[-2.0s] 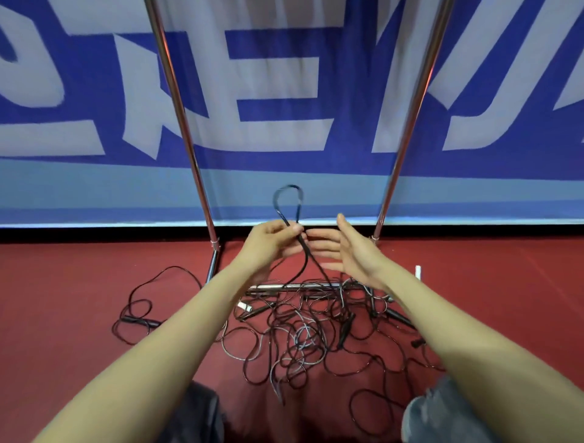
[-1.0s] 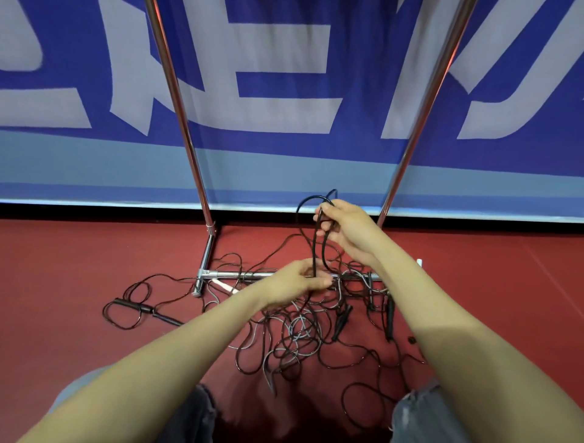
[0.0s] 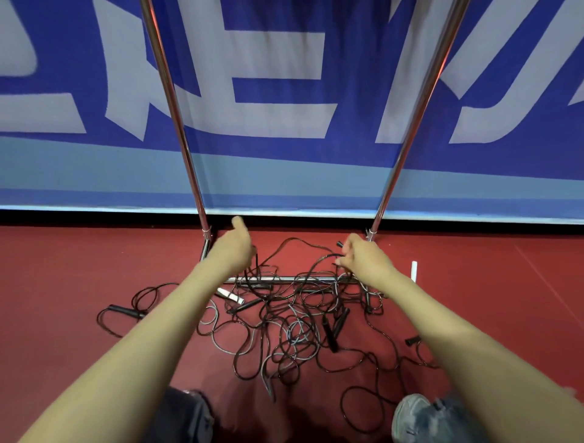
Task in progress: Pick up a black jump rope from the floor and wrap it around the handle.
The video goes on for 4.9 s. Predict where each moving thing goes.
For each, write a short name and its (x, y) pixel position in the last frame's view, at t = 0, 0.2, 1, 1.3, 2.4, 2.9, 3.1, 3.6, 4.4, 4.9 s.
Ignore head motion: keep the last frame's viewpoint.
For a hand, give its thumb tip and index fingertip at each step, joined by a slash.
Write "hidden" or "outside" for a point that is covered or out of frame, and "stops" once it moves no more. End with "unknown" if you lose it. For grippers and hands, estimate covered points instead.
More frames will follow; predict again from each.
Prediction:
black jump rope with thick handles: (315, 265) (306, 251) (305, 205) (324, 197) (341, 215) (330, 219) (332, 214) (351, 204) (356, 209) (373, 187)
left hand: (250, 247)/(245, 236) (298, 240)/(301, 242) (272, 182)/(281, 191) (267, 188)/(276, 198) (286, 226)/(287, 219) (314, 233)/(306, 207) (314, 232)/(302, 212) (298, 235)/(294, 230) (306, 230)/(302, 229) (303, 266)/(296, 257)
right hand: (337, 257)/(343, 256) (311, 252)/(319, 251) (343, 263)/(355, 264) (369, 221)/(362, 240) (328, 236)/(340, 192) (314, 243)/(317, 227) (320, 233)/(324, 235) (340, 218)/(342, 216) (342, 228)/(348, 175) (354, 206)/(382, 157)

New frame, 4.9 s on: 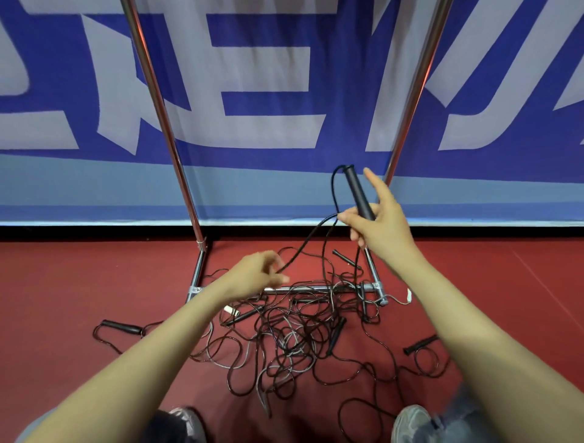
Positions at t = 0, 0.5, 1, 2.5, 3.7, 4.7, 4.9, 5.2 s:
black jump rope with thick handles: (359, 196) (335, 204) (317, 224) (317, 262) (312, 300) (300, 226) (295, 248) (308, 256)
left hand: (291, 277)/(284, 268) (307, 241)/(301, 233) (304, 240)/(299, 239) (305, 280)/(302, 273) (290, 318)/(292, 309) (272, 218)/(276, 216) (257, 195)/(272, 206) (267, 214)/(260, 228)
right hand: (340, 216)/(366, 167) (318, 224)/(343, 186) (308, 244)/(328, 199) (313, 276)/(318, 249) (326, 297)/(329, 286) (289, 230)/(292, 215) (291, 263)/(279, 238) (309, 271)/(292, 242)

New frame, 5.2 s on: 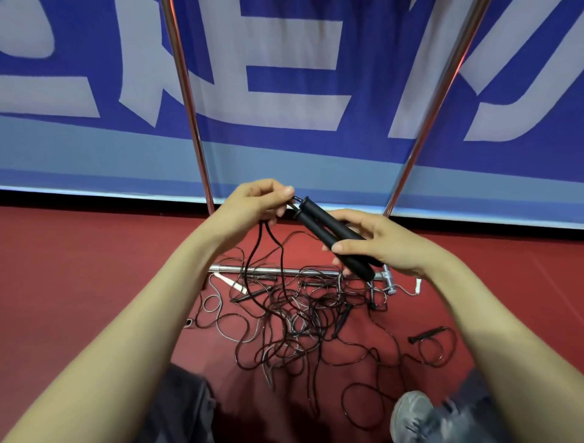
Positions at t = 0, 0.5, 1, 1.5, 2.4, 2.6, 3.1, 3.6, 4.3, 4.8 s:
black jump rope with thick handles: (332, 234) (340, 207) (357, 182) (351, 180) (326, 208) (326, 213) (325, 220) (326, 220) (333, 211) (329, 215)
left hand: (293, 190)/(286, 202) (303, 204)/(298, 215) (337, 221)/(331, 209) (338, 225)/(326, 219) (302, 181)/(284, 165) (301, 189)/(279, 169) (293, 190)/(272, 169) (298, 176)/(272, 165) (325, 210)/(302, 186) (330, 199)/(317, 180)
right hand: (332, 249)/(317, 219) (357, 221)/(357, 209) (340, 191)/(342, 189) (334, 189)/(333, 181) (309, 238)/(332, 181) (318, 243)/(329, 187) (332, 253)/(331, 207) (315, 258)/(324, 208) (309, 251)/(323, 201) (306, 255)/(302, 209)

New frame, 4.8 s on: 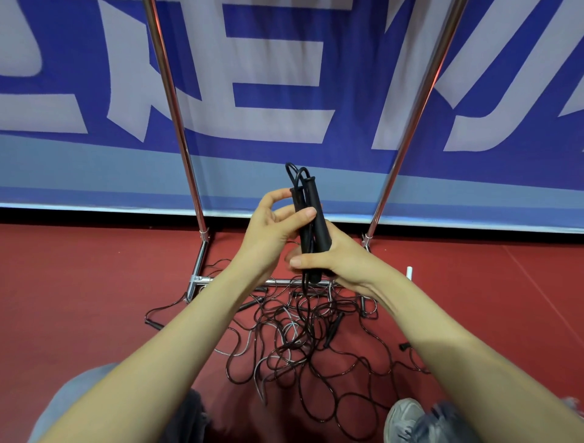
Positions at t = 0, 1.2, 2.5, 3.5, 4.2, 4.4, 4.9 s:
black jump rope with thick handles: (312, 227) (295, 213) (320, 189) (314, 266) (328, 255) (329, 210) (336, 188)
left hand: (312, 212)/(300, 193) (291, 197)/(271, 181) (301, 236)/(285, 245) (306, 257)/(307, 241) (312, 237)/(299, 225) (326, 223)/(327, 216) (325, 231)/(315, 229)
right hand: (291, 266)/(287, 221) (289, 245)/(293, 215) (316, 212)/(313, 195) (333, 274)/(328, 258) (364, 258)/(350, 225) (350, 231)/(357, 194) (338, 220)/(340, 188)

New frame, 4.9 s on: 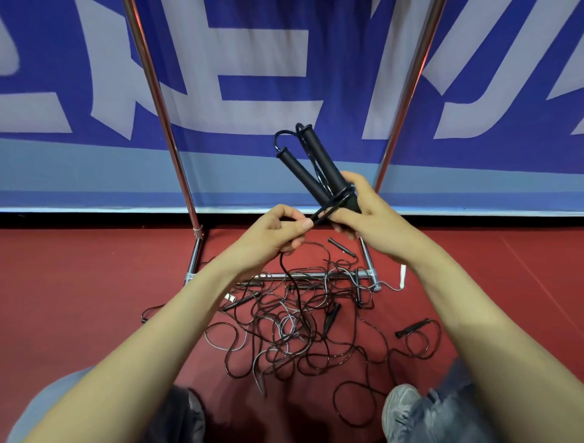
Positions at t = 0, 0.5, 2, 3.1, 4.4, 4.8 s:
black jump rope with thick handles: (324, 178) (302, 234) (324, 250) (318, 180) (319, 200) (313, 198)
left hand: (314, 222)/(305, 220) (287, 247)/(289, 243) (307, 247)/(299, 233) (300, 209)/(289, 186) (325, 241)/(296, 217) (320, 233)/(295, 217)
right hand: (327, 211)/(328, 178) (324, 272)/(307, 243) (361, 254)/(340, 240) (315, 212)/(313, 192) (331, 197)/(314, 210) (326, 198)/(311, 208)

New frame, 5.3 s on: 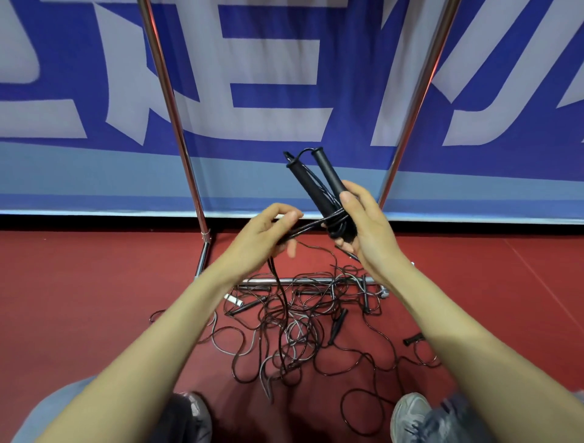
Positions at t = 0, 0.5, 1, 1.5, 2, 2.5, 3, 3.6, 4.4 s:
black jump rope with thick handles: (328, 196) (293, 262) (319, 229) (338, 203) (344, 196) (340, 196) (320, 204) (307, 258) (318, 219)
left hand: (298, 217)/(303, 219) (279, 264)/(278, 250) (312, 240)/(302, 229) (296, 216)/(287, 207) (302, 237)/(307, 238) (307, 239)/(297, 231) (316, 246)/(301, 235) (301, 251)/(308, 229) (305, 217)/(310, 234)
right hand: (340, 191)/(335, 182) (302, 268)/(305, 254) (322, 239)/(332, 219) (341, 219)/(356, 201) (347, 212)/(353, 185) (339, 216)/(343, 202) (329, 196)/(326, 212) (311, 248)/(297, 233) (319, 227)/(334, 210)

